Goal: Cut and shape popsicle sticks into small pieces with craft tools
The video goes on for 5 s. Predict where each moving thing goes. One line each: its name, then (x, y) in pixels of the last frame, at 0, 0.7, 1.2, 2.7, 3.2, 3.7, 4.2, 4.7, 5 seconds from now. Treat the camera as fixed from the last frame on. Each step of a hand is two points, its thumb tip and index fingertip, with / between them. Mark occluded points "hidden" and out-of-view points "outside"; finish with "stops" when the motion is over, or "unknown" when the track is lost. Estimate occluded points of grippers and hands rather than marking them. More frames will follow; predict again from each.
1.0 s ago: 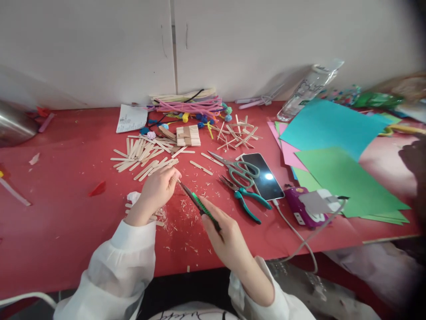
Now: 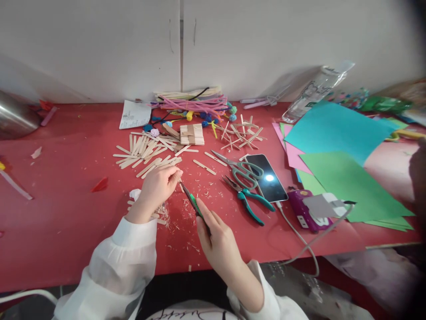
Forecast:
green and black utility knife: (195, 205) (191, 203) (193, 204) (196, 203) (217, 163) (209, 152) (209, 155) (212, 153) (215, 162)
wooden popsicle stick: (180, 183) (180, 183) (181, 185) (183, 185) (175, 160) (196, 171) (198, 177) (198, 175) (177, 163)
left hand: (180, 171)/(177, 182) (181, 170)/(179, 181) (181, 171)/(178, 182) (182, 173)/(182, 181) (166, 158)/(168, 160) (195, 175)/(192, 176) (204, 184)/(195, 185) (202, 182)/(195, 184) (189, 169)/(182, 170)
right hand: (203, 220)/(196, 201) (198, 223)/(194, 199) (200, 222)/(194, 201) (204, 219)/(198, 200) (223, 176)/(217, 161) (205, 162)/(204, 163) (203, 165)/(205, 163) (209, 162)/(208, 157) (210, 174)/(210, 164)

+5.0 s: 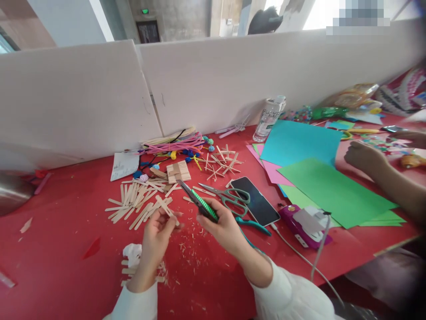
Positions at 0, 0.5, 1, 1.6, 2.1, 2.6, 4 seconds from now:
green and black utility knife: (199, 203) (195, 208) (208, 197) (194, 234) (193, 237) (198, 239) (203, 249)
wooden popsicle stick: (166, 210) (170, 223) (192, 223) (166, 205) (166, 206) (177, 217) (175, 226)
left hand: (177, 214)/(173, 215) (180, 221)/(181, 226) (188, 228)/(184, 235) (171, 214)/(169, 218) (170, 216)/(168, 221) (179, 224)/(179, 227) (173, 218)/(177, 221)
right hand: (197, 217)/(196, 205) (190, 224)/(191, 211) (204, 212)/(203, 200) (199, 249)/(187, 224) (199, 255)/(187, 226) (211, 254)/(195, 232) (212, 264)/(200, 241)

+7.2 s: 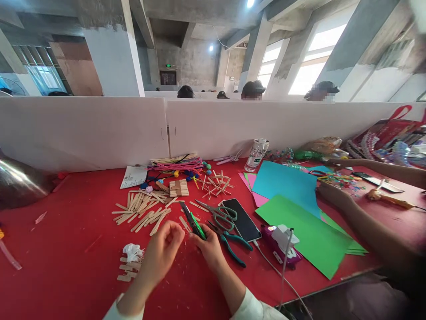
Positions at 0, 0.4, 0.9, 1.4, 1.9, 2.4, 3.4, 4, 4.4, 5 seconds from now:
green and black utility knife: (194, 223) (194, 230) (191, 255) stops
wooden popsicle stick: (184, 224) (176, 233) stops
left hand: (181, 225)/(180, 226) (174, 219)/(171, 230) (171, 222)/(171, 230) (172, 223)/(174, 230) stops
right hand: (189, 233)/(193, 234) (191, 240)/(192, 236) (198, 267)/(188, 249) (198, 264)/(187, 247) (193, 258)/(191, 250) (199, 265)/(190, 248) (200, 269)/(188, 251) (199, 264)/(190, 247) stops

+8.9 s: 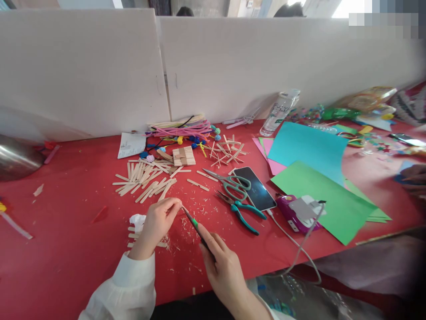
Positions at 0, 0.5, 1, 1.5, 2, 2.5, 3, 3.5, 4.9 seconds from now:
right hand: (207, 246)/(197, 225) (211, 241)/(199, 224) (205, 234)/(201, 221) (208, 239)/(199, 222) (205, 238)/(198, 222) (207, 239)/(199, 222) (208, 242)/(196, 225) (213, 246)/(193, 229) (209, 238)/(197, 223)

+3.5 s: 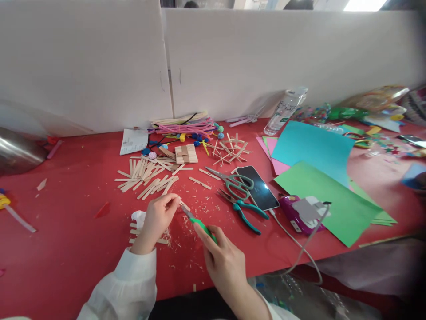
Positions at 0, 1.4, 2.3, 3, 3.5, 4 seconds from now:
right hand: (214, 244)/(195, 226) (211, 236)/(199, 221) stops

